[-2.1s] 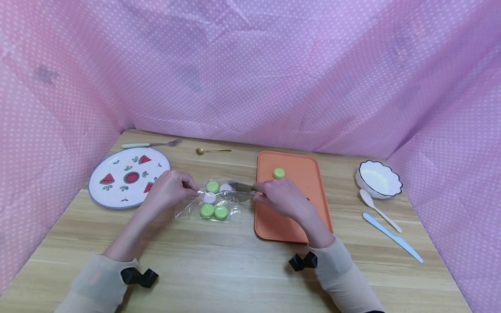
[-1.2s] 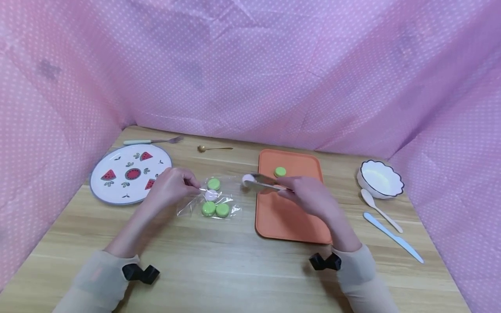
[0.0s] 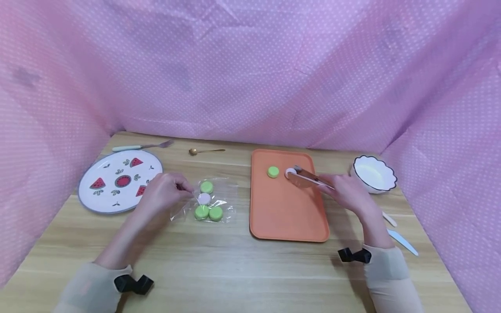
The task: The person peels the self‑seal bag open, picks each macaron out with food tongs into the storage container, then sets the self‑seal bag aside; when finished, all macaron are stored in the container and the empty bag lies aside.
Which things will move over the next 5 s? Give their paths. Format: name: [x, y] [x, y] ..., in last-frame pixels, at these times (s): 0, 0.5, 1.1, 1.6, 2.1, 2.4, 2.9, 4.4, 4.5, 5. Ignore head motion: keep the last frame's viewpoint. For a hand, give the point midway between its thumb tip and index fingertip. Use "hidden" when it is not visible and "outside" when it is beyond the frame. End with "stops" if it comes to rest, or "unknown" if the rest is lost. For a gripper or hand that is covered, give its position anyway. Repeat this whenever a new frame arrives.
metal food tongs: [313, 178] [313, 178] [313, 179] [314, 178] [314, 178] [314, 178] [314, 178] [255, 196] [254, 196] [244, 208]
right hand: [318, 188] [318, 187] [318, 188] [318, 188] [317, 187] [317, 186] [317, 187] [263, 205] [262, 206] [254, 215]

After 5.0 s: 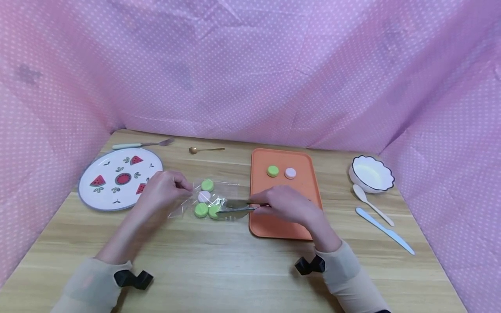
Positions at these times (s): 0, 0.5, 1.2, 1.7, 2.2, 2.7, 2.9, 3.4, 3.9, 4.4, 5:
metal food tongs: [244, 207] [240, 208] [244, 205] [243, 206] [247, 204] [291, 183] [300, 183] [299, 187] stops
green macaron: [215, 211] [214, 211] [219, 208] [219, 208] [221, 207] [266, 179] [275, 178] [274, 183] stops
right hand: [254, 213] [253, 214] [256, 213] [256, 212] [256, 211] [291, 191] [305, 193] [304, 196] stops

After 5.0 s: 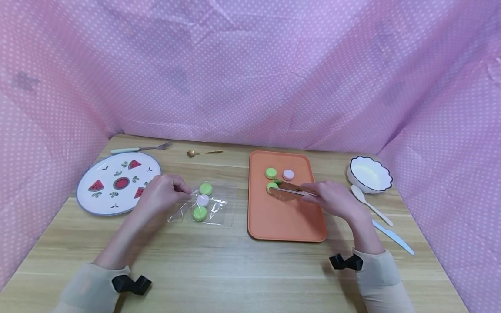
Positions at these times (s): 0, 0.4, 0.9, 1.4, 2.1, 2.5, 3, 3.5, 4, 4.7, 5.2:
metal food tongs: [297, 190] [297, 189] [297, 190] [297, 189] [300, 188] [272, 191] [249, 203] [232, 198] stops
right hand: [300, 198] [299, 196] [300, 197] [300, 197] [302, 195] [278, 202] [255, 209] [242, 207] stops

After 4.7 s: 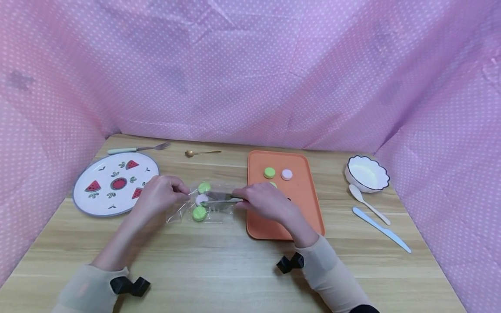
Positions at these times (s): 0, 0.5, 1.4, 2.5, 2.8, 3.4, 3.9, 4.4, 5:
metal food tongs: [227, 198] [229, 199] [232, 198] [238, 197] [253, 192] [309, 184] [312, 190] stops
pink macaron: [201, 200] [203, 200] [206, 200] [213, 199] [229, 192] [286, 177] [289, 186] stops
right hand: [237, 207] [240, 206] [242, 207] [243, 207] [258, 201] [313, 194] [320, 201] stops

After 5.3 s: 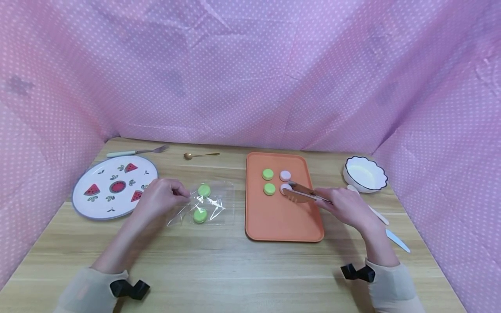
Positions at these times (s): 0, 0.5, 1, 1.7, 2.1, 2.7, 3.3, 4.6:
metal food tongs: [309, 193] [310, 193] [310, 194] [310, 193] [310, 194] [311, 194] [291, 182] [228, 191]
right hand: [315, 203] [316, 204] [316, 205] [315, 204] [316, 205] [315, 203] [293, 192] [233, 201]

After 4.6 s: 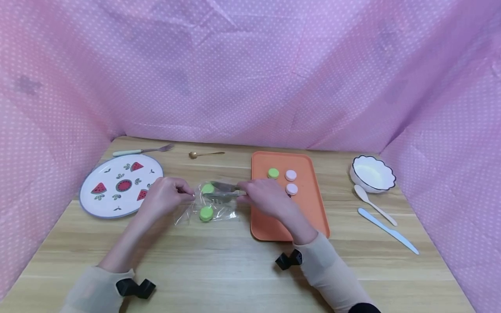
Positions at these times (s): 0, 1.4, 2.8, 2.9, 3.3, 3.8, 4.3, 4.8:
metal food tongs: [233, 191] [236, 193] [305, 201] [305, 202] [304, 206] stops
green macaron: [208, 189] [212, 193] [277, 196] [276, 199] [276, 203] stops
right hand: [239, 200] [244, 202] [311, 210] [311, 211] [310, 213] stops

